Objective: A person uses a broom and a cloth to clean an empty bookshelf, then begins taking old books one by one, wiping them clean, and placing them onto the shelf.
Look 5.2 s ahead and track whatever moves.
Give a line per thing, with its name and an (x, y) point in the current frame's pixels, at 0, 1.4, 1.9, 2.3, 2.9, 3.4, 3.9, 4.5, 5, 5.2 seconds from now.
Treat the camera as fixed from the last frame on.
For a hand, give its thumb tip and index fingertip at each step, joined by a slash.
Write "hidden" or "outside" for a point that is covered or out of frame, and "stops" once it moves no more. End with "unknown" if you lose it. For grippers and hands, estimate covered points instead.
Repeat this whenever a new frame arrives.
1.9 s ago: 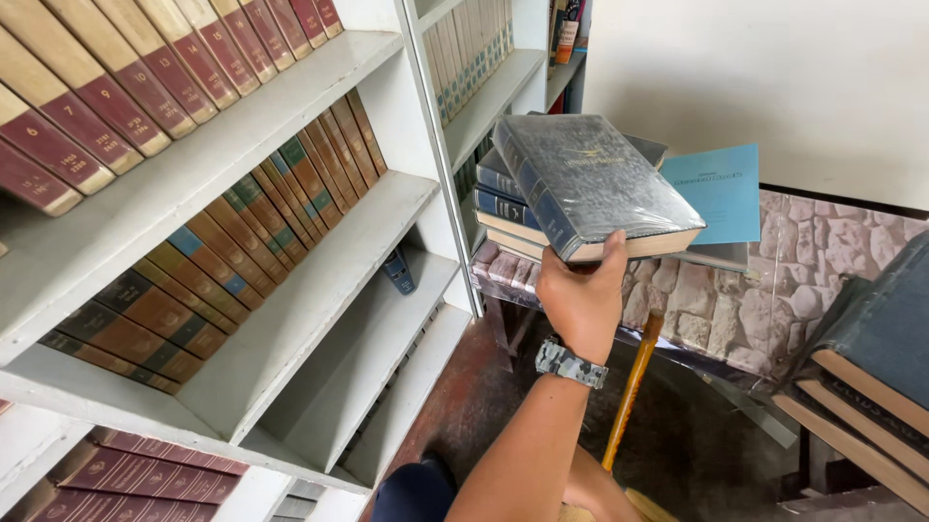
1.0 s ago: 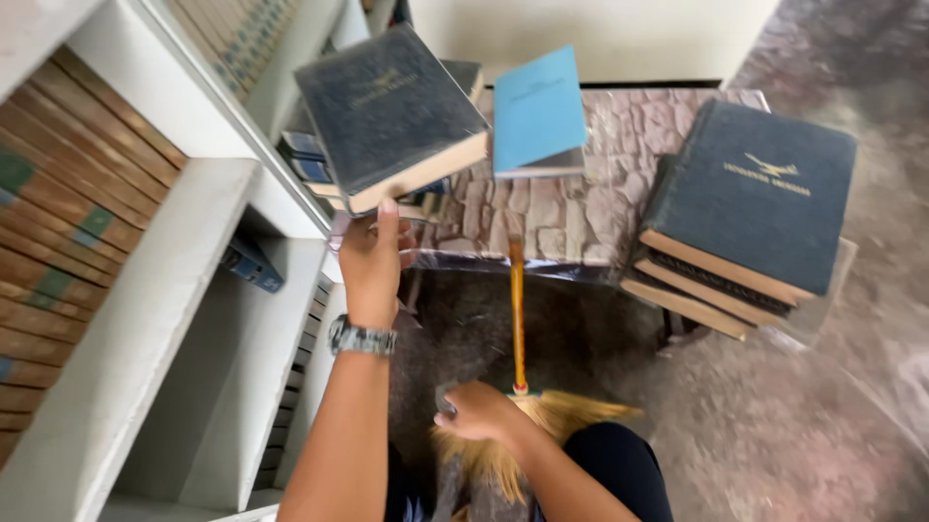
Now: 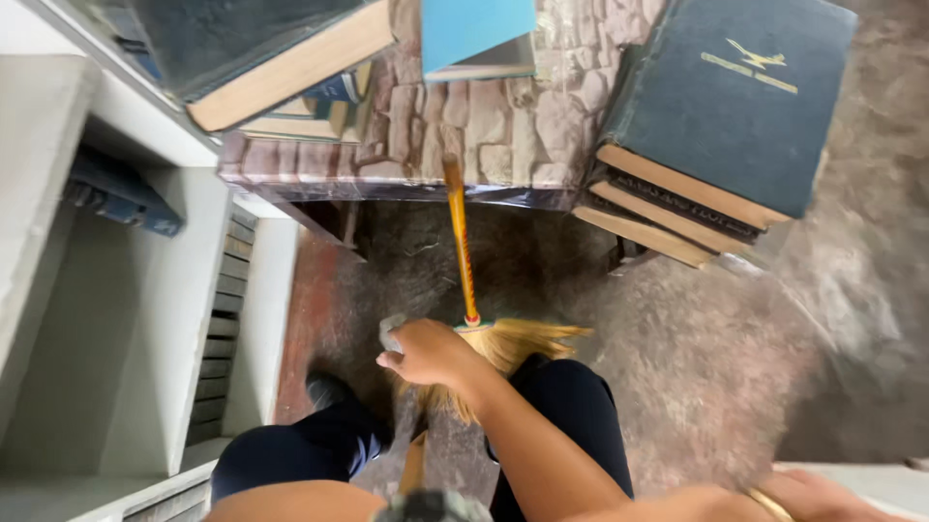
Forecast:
navy Encyclopedia Americana volume 30: (733, 101) (357, 242) (342, 332) (394, 321) (373, 328) (383, 348) (393, 332) (278, 304) (275, 283) (309, 311)
striped gray cloth: (392, 335) (431, 310) (346, 284) (353, 308) (446, 238) (433, 227) (472, 219) (410, 274) (353, 320) (420, 255)
right hand: (380, 369)/(394, 357) (435, 306)/(435, 285) (377, 321)/(368, 293) (346, 366)/(348, 321) (456, 277)/(451, 254) (438, 299)/(437, 260) (470, 257)/(461, 246) (416, 302)/(411, 295) (354, 367)/(336, 343) (413, 292)/(402, 301)

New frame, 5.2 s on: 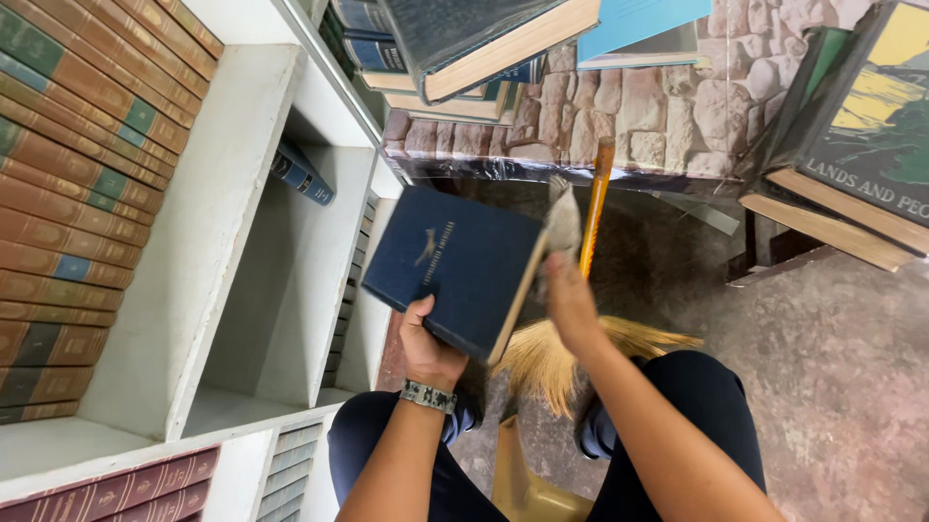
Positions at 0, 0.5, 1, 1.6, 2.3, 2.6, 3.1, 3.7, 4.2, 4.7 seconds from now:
navy Encyclopedia Americana volume 30: (453, 271) (503, 279) (443, 257) (468, 262) (354, 184) (330, 147) (321, 124) (325, 129) (316, 133) (316, 133)
striped gray cloth: (562, 229) (484, 251) (410, 272) (411, 264) (370, 275) (362, 243) (368, 249) (370, 248) (404, 253) (452, 318)
left hand: (434, 291)/(446, 281) (433, 298)/(468, 286) (464, 313)/(432, 307) (418, 292)/(427, 287) (350, 246)/(305, 230) (327, 243)/(294, 231) (343, 239)/(299, 224) (352, 235)/(301, 220) (372, 195)/(368, 208) (337, 161)/(291, 178)
right hand: (555, 263)/(535, 273) (551, 288)/(545, 288) (460, 295)/(471, 257) (457, 271)/(483, 227) (354, 217)/(373, 173) (334, 185)/(344, 144) (297, 139)/(323, 106) (315, 165)/(334, 137) (409, 265)/(410, 248) (457, 327)/(453, 311)

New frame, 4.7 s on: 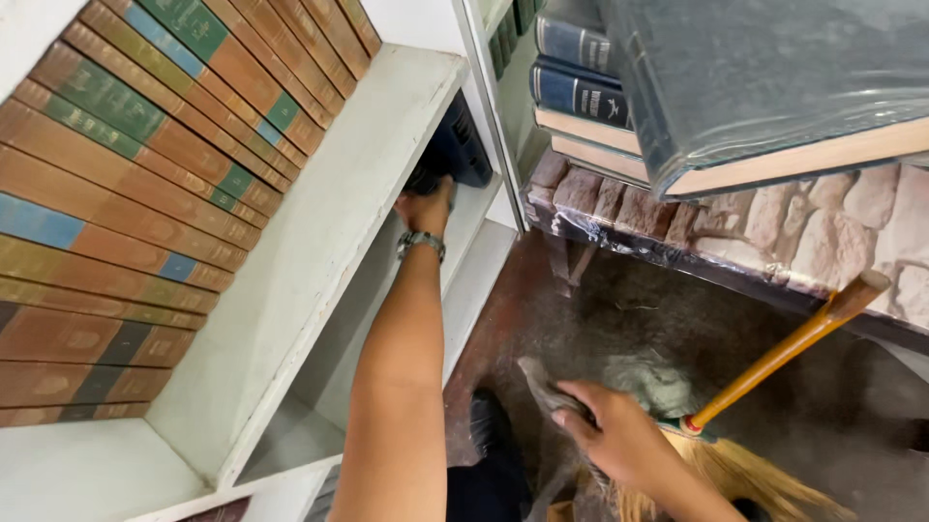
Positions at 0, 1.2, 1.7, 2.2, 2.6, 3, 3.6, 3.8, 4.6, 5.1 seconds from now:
dusty plastic-covered dark encyclopedia: (777, 87) (777, 87) (777, 87) (777, 87) (777, 87) (777, 87) (777, 87) (777, 87) (777, 87) outside
striped gray cloth: (555, 403) (590, 373) (689, 376) (724, 419) (678, 430) (803, 445) (777, 349) (827, 269) (679, 343) (653, 361)
left hand: (464, 180)/(410, 185) (547, 231)/(524, 227) (692, 368)/(691, 351) (700, 427)/(708, 384) (639, 369)/(645, 346) (732, 445)/(744, 420) (690, 364)/(687, 341) (707, 368)/(704, 349) (642, 327)/(664, 320) (642, 314)/(664, 329)
right hand: (560, 420)/(556, 392) (591, 374)/(589, 354) (706, 365)/(694, 356) (703, 387)/(721, 375) (665, 408)/(668, 382) (820, 438)/(813, 425) (816, 274)/(810, 246) outside/(887, 179) (660, 304)/(677, 281) outside/(823, 151)

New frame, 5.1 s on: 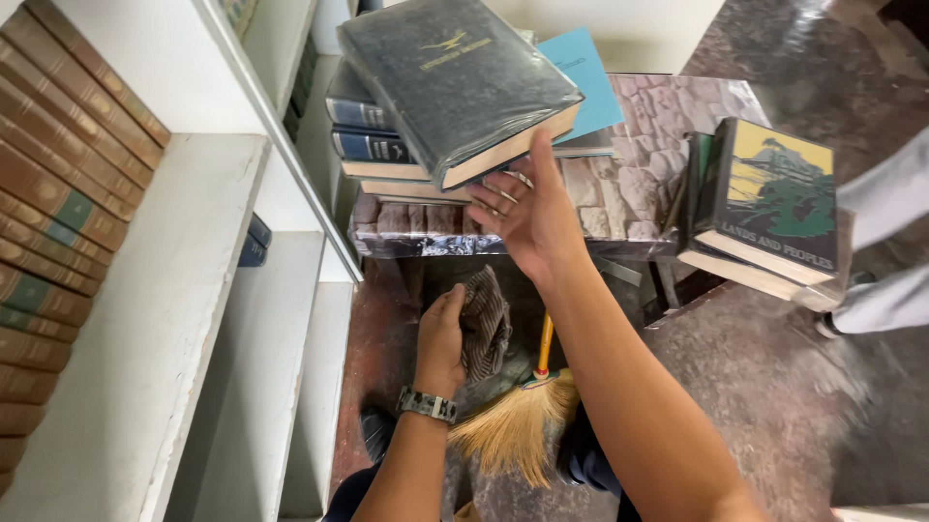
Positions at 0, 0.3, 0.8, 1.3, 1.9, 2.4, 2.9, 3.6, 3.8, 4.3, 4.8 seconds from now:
dusty plastic-covered dark encyclopedia: (459, 84) (469, 82) (768, 134) (808, 178) (795, 185) stops
striped gray cloth: (483, 322) (488, 322) (528, 332) (555, 347) (533, 340) (520, 252) (522, 184) (525, 175) (523, 175) (533, 213) (533, 223)
plastic-covered encyclopedia with blue spine: (357, 99) (357, 99) (357, 99) (357, 99) (357, 99) (357, 99) (436, 76) (438, 78) (441, 76) (468, 97) (470, 104)
left hand: (464, 292)/(482, 299) (469, 292)/(482, 302) (515, 292)/(530, 300) (560, 322)/(559, 324) (537, 316)/(539, 314) (451, 294)/(468, 286) (473, 297)/(487, 291) (477, 297)/(489, 289) (479, 297)/(490, 289) (470, 300)/(483, 292) (480, 300)/(493, 293)
right hand: (541, 143)/(513, 163) (517, 134)/(517, 149) (817, 203)/(793, 208) (820, 240)/(795, 252) (534, 359)/(547, 302) (540, 211)/(538, 219) (516, 124)/(540, 144) (509, 114)/(535, 133) (506, 118)/(525, 133) (526, 153)/(539, 168) (533, 157)/(538, 171)

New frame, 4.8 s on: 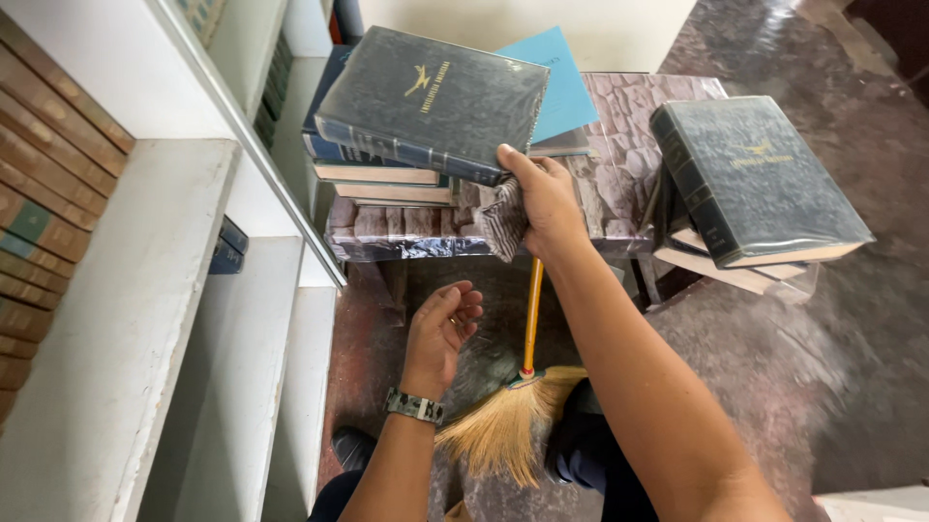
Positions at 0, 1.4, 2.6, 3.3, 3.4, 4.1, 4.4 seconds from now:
dusty plastic-covered dark encyclopedia: (759, 178) (753, 209) (508, 360) (520, 375) (525, 376) (523, 368) (531, 382)
striped gray cloth: (502, 220) (703, 316) (612, 319) (514, 402) (517, 401) (498, 381) (506, 384)
left hand: (454, 298)/(467, 291) (512, 326)/(521, 317) (471, 360)/(465, 366) (470, 375)/(482, 368) (467, 371)/(485, 369) (410, 359)/(489, 350) (421, 371)/(489, 355)
right hand: (499, 154)/(506, 168) (731, 267)/(715, 278) (602, 358)/(623, 335) (492, 464)/(486, 406) (494, 462)/(483, 408) (472, 436)/(461, 381) (476, 437)/(466, 383)

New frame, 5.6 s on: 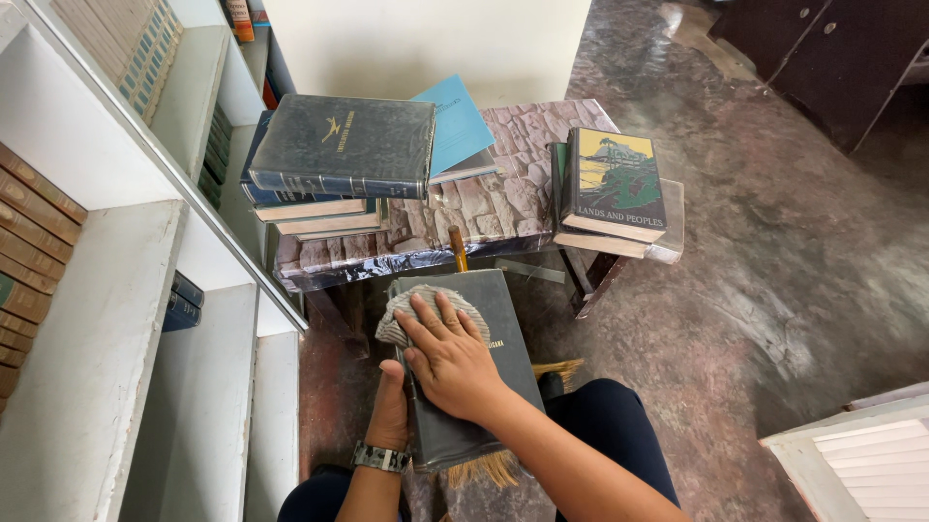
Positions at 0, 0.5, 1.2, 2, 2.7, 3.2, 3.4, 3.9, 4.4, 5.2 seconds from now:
dusty plastic-covered dark encyclopedia: (464, 365) (468, 370) (470, 363) (449, 346) (444, 351) (460, 365) (461, 368) (441, 358) (446, 350) (466, 378)
striped gray cloth: (428, 312) (432, 294) (432, 304) (432, 399) (455, 357) (448, 290) (424, 321) (481, 328) (431, 382) (459, 282)
left hand: (388, 369)/(418, 332) (408, 375)/(444, 356) (388, 365)/(428, 339) (358, 355)/(426, 352) (392, 346)/(416, 344) (392, 357)/(436, 355) (393, 357)/(436, 357) (407, 360)/(411, 363) (357, 364)/(435, 357) (434, 378)/(435, 373)
right hand: (408, 359)/(398, 320) (411, 332)/(407, 290) (408, 348)/(406, 305) (414, 449)/(394, 415) (436, 400)/(421, 356) (422, 334)/(415, 295) (411, 362)/(395, 323) (456, 368)/(452, 324) (412, 431)/(395, 386) (435, 316)/(427, 282)

